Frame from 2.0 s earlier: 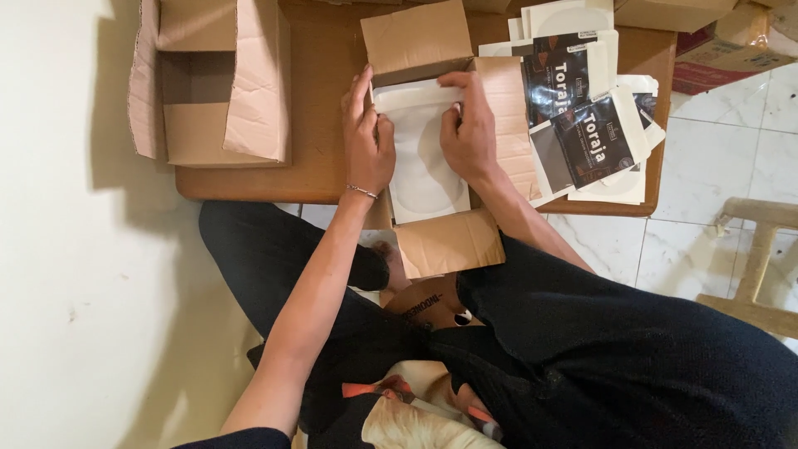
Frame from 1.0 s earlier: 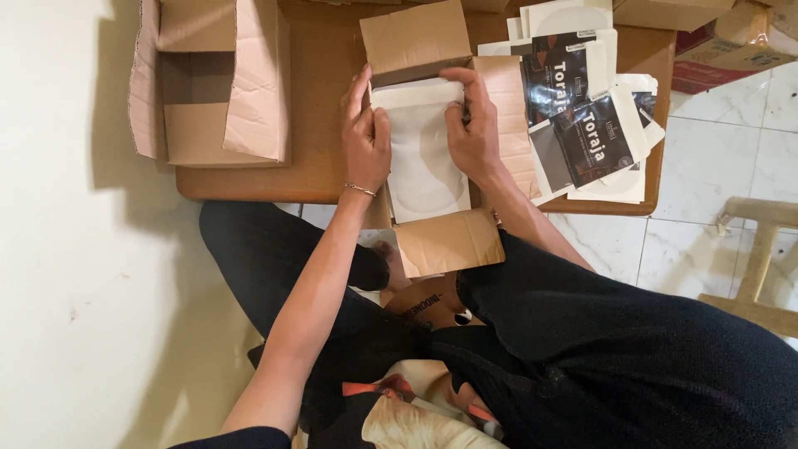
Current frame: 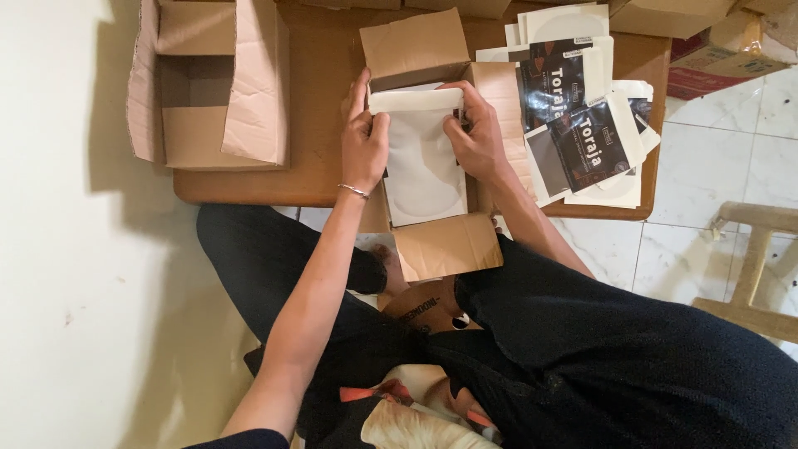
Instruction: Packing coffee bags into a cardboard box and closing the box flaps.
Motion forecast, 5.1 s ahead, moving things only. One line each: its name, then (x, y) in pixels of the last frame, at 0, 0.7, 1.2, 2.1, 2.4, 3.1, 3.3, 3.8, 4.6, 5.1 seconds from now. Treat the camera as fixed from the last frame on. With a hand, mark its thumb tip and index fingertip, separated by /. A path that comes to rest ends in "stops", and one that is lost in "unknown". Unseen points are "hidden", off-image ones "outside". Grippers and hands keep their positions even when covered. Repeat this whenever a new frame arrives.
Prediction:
left hand: (383, 119)/(370, 72) (377, 113)/(384, 98) (393, 111)/(381, 97) (383, 115)/(376, 85) (420, 112)/(381, 86) (381, 115)/(372, 79) (404, 106)/(375, 83) (406, 108)/(377, 88) (428, 114)/(371, 78) (434, 118)/(371, 80)
right hand: (450, 123)/(437, 98) (448, 121)/(437, 97) (447, 121)/(437, 98) (448, 122)/(438, 98) (448, 122)/(437, 97) (447, 122)/(437, 98) (449, 121)/(439, 98) (448, 121)/(439, 97) (448, 125)/(434, 76) (436, 127)/(426, 83)

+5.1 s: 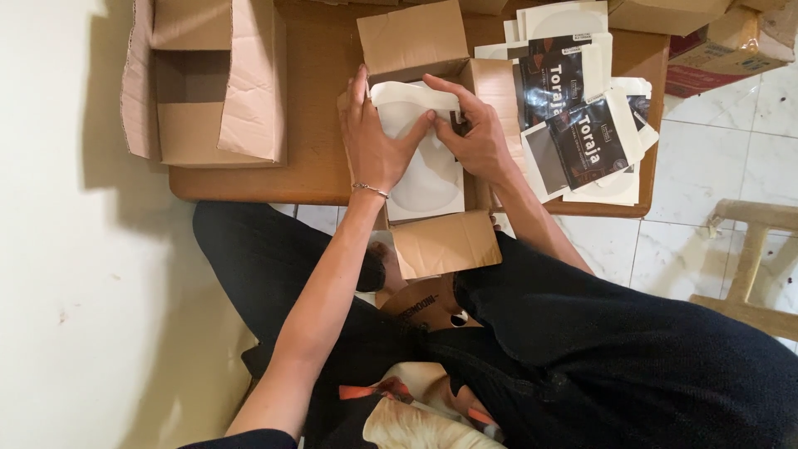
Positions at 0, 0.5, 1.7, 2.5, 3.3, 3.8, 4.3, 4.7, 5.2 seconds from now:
left hand: (435, 115)/(370, 76) (440, 114)/(367, 71) (442, 115)/(366, 76) (434, 112)/(362, 76) (445, 117)/(369, 86) (449, 121)/(365, 80) (447, 119)/(369, 77) (448, 120)/(367, 75) (419, 101)/(363, 77)
right hand: (436, 124)/(427, 79) (433, 130)/(427, 82) (436, 123)/(424, 98) (436, 124)/(424, 100) (442, 127)/(421, 94) stops

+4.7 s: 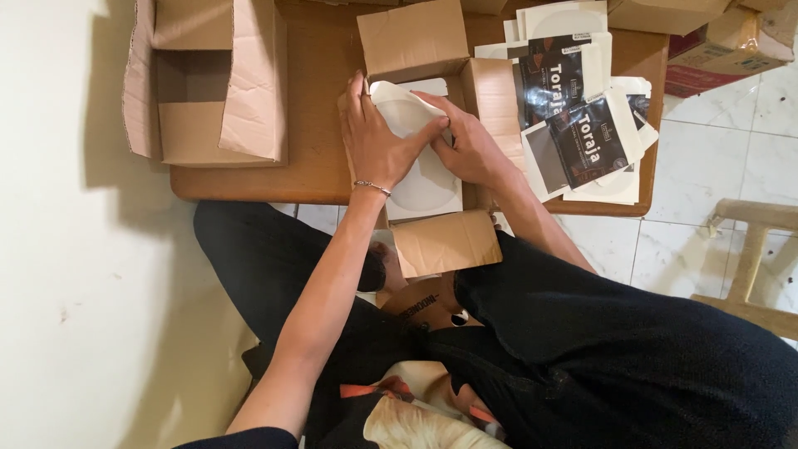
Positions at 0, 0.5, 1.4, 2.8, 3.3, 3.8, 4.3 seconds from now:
left hand: (447, 121)/(365, 77) (417, 103)/(362, 79) (392, 99)/(372, 78) (391, 104)/(382, 90) (390, 108)/(385, 100) (418, 106)/(389, 93) (422, 108)/(389, 100)
right hand: (437, 135)/(416, 95) (432, 128)/(418, 92) (465, 91)/(457, 110) (464, 102)/(455, 108) (465, 103)/(455, 108) (444, 104)/(446, 102) (438, 109)/(447, 105)

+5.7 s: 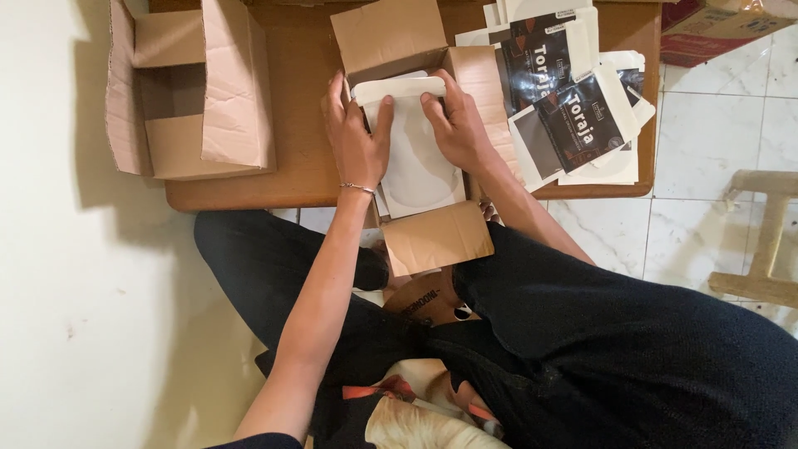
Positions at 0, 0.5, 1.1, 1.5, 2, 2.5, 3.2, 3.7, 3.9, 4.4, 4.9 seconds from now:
white Toraja coffee bags with dark label (thin stack): (411, 143) (411, 144) (409, 145) (407, 144) (406, 146) (412, 148) (415, 113) (442, 128) (406, 116) (417, 141) (415, 141)
left hand: (390, 101)/(369, 97) (372, 101)/(368, 99) (377, 99)/(366, 96) (362, 100)/(359, 87) (362, 112)/(347, 80) (371, 112)/(366, 135) (405, 111)/(408, 93) (416, 86)/(372, 50) (389, 78)/(358, 52) (379, 95)/(386, 82) (372, 99)/(381, 84)
right hand: (426, 100)/(422, 87) (424, 106)/(423, 88) (426, 103)/(422, 88) (420, 102)/(422, 91) (425, 95)/(421, 103) (428, 94)/(413, 91) (423, 147)/(405, 69) (467, 111)/(439, 106) (458, 105)/(427, 97) (450, 81)/(443, 90) (448, 88)/(441, 75)

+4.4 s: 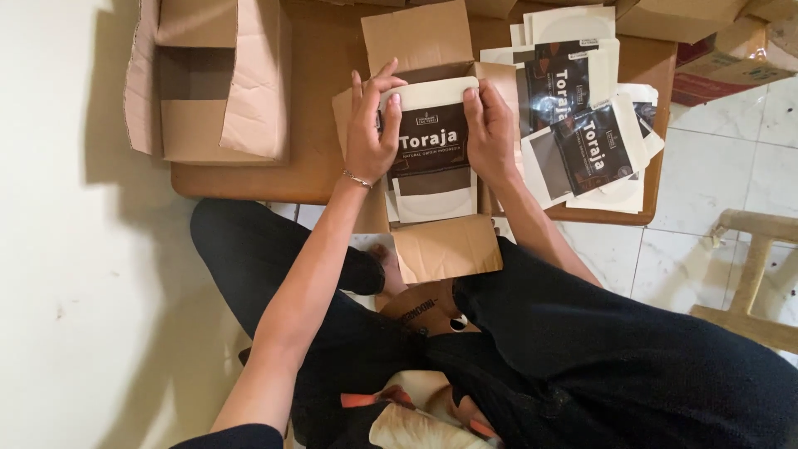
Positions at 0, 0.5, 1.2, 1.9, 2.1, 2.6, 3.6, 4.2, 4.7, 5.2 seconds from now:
left hand: (398, 99)/(406, 87) (390, 102)/(401, 89) (379, 118)/(396, 89) (396, 112)/(395, 90) (380, 113)/(396, 88) (384, 106)/(394, 87) (390, 109)/(393, 93) (386, 111)/(395, 93) (386, 114)/(396, 96) (404, 112)/(396, 98)
right hand: (469, 93)/(461, 101) (465, 99)/(459, 86) (456, 100)/(455, 86) (451, 100)/(454, 91) (468, 96)/(459, 98) (467, 95)/(459, 103) (470, 100)/(464, 107) (464, 96)/(462, 106) (464, 96)/(461, 109) (469, 103)/(463, 107)

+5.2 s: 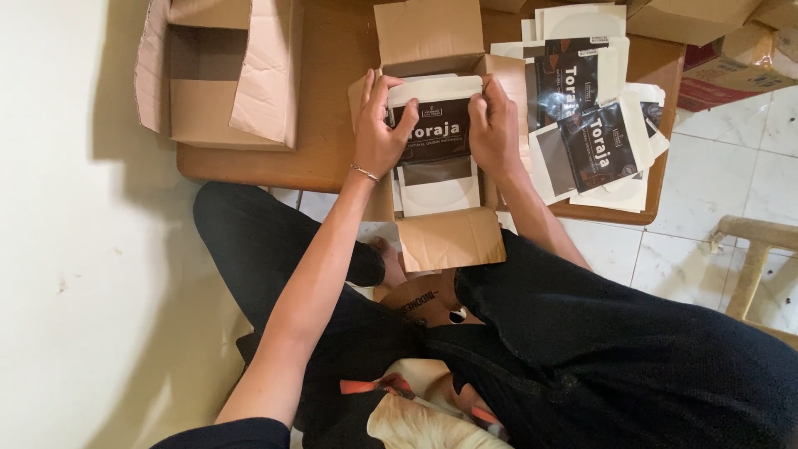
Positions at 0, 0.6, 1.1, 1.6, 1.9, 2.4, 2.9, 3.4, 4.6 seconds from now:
left hand: (414, 104)/(406, 89) (407, 106)/(407, 92) (422, 105)/(408, 94) (429, 107)/(407, 93) (415, 105)/(408, 92) (419, 106)/(408, 94) (394, 107)/(408, 93) (419, 107)/(409, 93) (437, 108)/(413, 96)
right hand: (479, 98)/(472, 101) (465, 99)/(470, 99) (454, 101)/(464, 89) (444, 107)/(458, 84) (460, 103)/(472, 85) (463, 105)/(477, 85) (471, 105)/(471, 102) (446, 106)/(457, 103) (444, 109)/(466, 101)

